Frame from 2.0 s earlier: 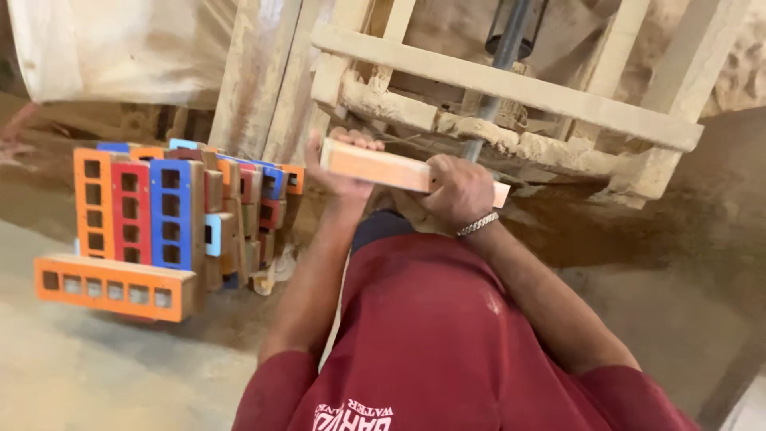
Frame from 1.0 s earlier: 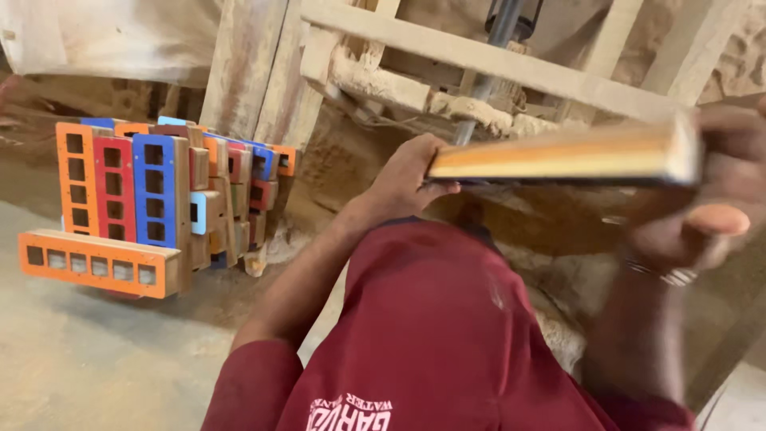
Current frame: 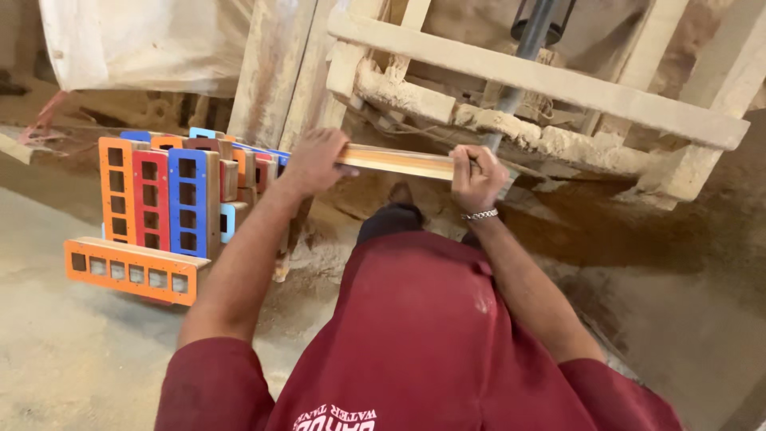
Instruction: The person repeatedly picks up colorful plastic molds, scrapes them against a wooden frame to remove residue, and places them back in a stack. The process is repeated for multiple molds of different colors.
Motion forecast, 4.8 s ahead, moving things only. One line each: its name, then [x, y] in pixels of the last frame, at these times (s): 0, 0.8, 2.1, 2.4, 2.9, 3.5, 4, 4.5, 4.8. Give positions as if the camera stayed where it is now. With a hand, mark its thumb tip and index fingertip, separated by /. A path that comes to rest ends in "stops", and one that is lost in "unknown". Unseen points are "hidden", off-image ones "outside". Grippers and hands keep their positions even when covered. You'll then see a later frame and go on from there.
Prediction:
blue-faced wooden mold with square holes: [401, 162] [425, 178] outside outside outside hidden hidden hidden hidden
orange-faced wooden mold with square holes: [134, 272] [134, 272] [134, 272] [134, 272] [134, 272] [134, 272] [258, 339] [487, 304] [604, 348]
left hand: [360, 172]/[347, 141] [322, 124]/[344, 149] outside outside [556, 368]/[551, 363] [378, 354]/[352, 350] [345, 354]/[299, 357] [584, 356]/[539, 345] [547, 325]/[502, 300]
right hand: [468, 145]/[465, 151] [418, 195]/[445, 176] outside outside outside outside [742, 286]/[748, 272] [565, 360]/[576, 307] [670, 343]/[662, 311]

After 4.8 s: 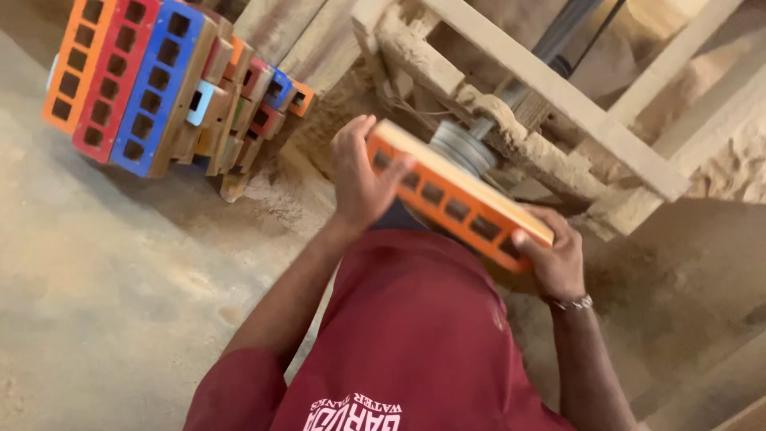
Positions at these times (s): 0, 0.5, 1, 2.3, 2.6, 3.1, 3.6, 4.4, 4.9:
orange-faced wooden mold with square holes: [457, 198] [552, 202] [507, 182] [469, 175] [461, 176] [457, 154] [639, 260] [502, 200] [460, 147]
left hand: [418, 165]/[388, 136] [493, 105]/[494, 113] [472, 108]/[464, 109] [391, 104]/[423, 124] [379, 100]/[413, 125] [417, 93]/[458, 111] [513, 222]/[525, 192] [449, 173]/[451, 152] [406, 130]/[406, 75]
right hand: [516, 232]/[522, 211] [616, 230]/[620, 235] [576, 212]/[573, 222] [458, 190]/[492, 184] [457, 181]/[486, 169] [470, 169]/[491, 152] [671, 288]/[670, 287] [557, 215]/[554, 217] [542, 166]/[536, 170]

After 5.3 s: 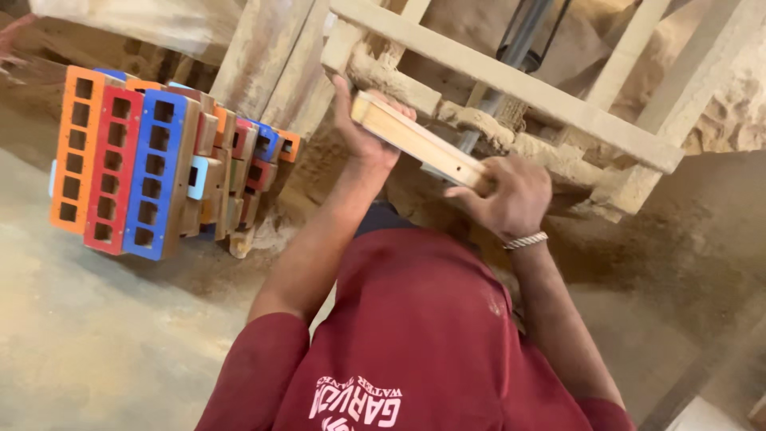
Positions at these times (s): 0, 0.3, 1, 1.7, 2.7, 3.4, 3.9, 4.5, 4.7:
orange-faced wooden mold with square holes: [425, 145] [423, 166] [399, 152] [704, 283] hidden hidden hidden hidden hidden
blue-faced wooden mold with square holes: [157, 174] [157, 174] [157, 174] [157, 174] [157, 174] [229, 219] [512, 276] [558, 231] [541, 232]
left hand: [327, 81]/[375, 101] [335, 111]/[364, 128] [342, 109]/[377, 119] [651, 246]/[647, 228] [385, 178]/[382, 166] [268, 239]/[240, 235] [504, 286]/[512, 273] [484, 145]/[478, 153] [472, 153]/[465, 159]
right hand: [450, 182]/[484, 167] [423, 165]/[446, 159] [409, 162]/[429, 138] [679, 315]/[718, 319] unknown

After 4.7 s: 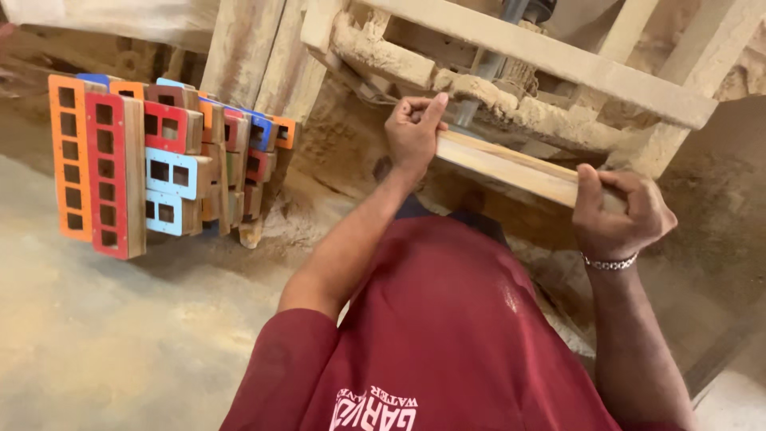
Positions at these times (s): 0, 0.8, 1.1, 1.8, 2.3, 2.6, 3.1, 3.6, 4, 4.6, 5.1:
blue-faced wooden mold with square holes: [515, 170] [410, 140] [467, 160] [436, 164] [408, 145] [589, 131] [567, 193] [453, 152] [415, 123] [429, 153] [393, 154]
left hand: [442, 96]/[437, 104] [324, 85]/[320, 93] [342, 115]/[396, 119] [330, 127]/[375, 137] [339, 113]/[383, 113] [478, 196]/[478, 148] [496, 181]/[498, 153] [392, 147]/[393, 127] [366, 136]/[342, 75] [327, 99]/[364, 118] [309, 125]/[353, 135]
right hand: [594, 168]/[604, 180] [503, 126]/[505, 130] [558, 170]/[565, 171] [461, 165]/[464, 151] [421, 159]/[442, 129] [516, 181]/[556, 147] [653, 194]/[650, 195] [516, 146]/[522, 149] [512, 107]/[512, 117] [424, 169]/[455, 149] [408, 169]/[436, 138]

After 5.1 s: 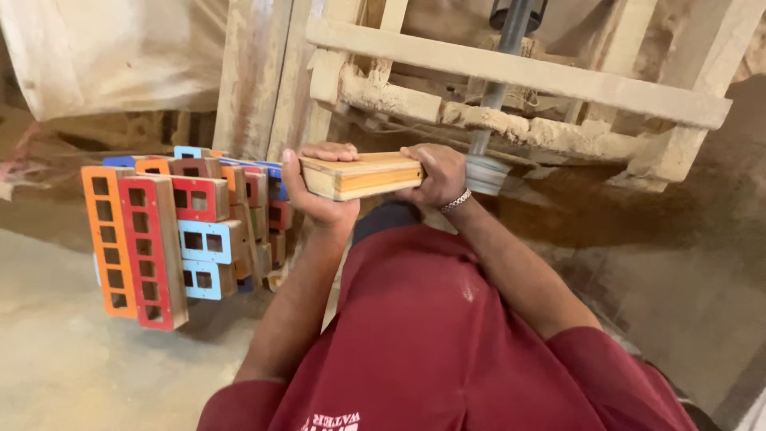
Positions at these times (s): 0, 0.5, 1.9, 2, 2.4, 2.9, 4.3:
blue-faced wooden mold with square holes: [369, 175] [474, 141] hidden hidden hidden hidden hidden
red-faced wooden mold with square holes: [146, 251] [146, 251] [146, 251] [146, 251] [174, 301] [231, 260] [513, 239]
left hand: [282, 161]/[324, 163] [453, 174]/[457, 142] [446, 211]/[447, 214] [360, 201]/[351, 181] [224, 279]/[191, 287] [283, 259]/[257, 258] [444, 152]/[442, 160]
right hand: [387, 186]/[408, 153] [481, 233]/[529, 183] unknown

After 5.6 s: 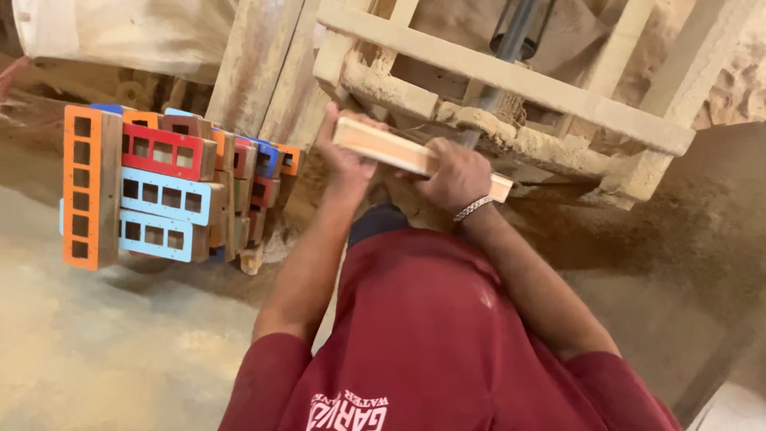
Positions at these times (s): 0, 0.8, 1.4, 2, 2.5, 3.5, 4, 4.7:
red-faced wooden mold with square holes: [419, 158] [422, 107] [531, 190] [422, 144] [464, 160] [389, 159] [648, 161] outside
left hand: [328, 103]/[348, 120] [392, 145]/[384, 87] [477, 187]/[478, 155] [374, 155]/[371, 128] [315, 109]/[368, 94] [296, 123]/[324, 129] [474, 154]/[480, 125] [711, 289]/[699, 282]
right hand: [400, 173]/[432, 151] [421, 142]/[435, 118] [606, 188]/[612, 192] [472, 137]/[477, 143] [552, 159]/[552, 168] [384, 177]/[402, 157] [487, 262]/[548, 198] outside

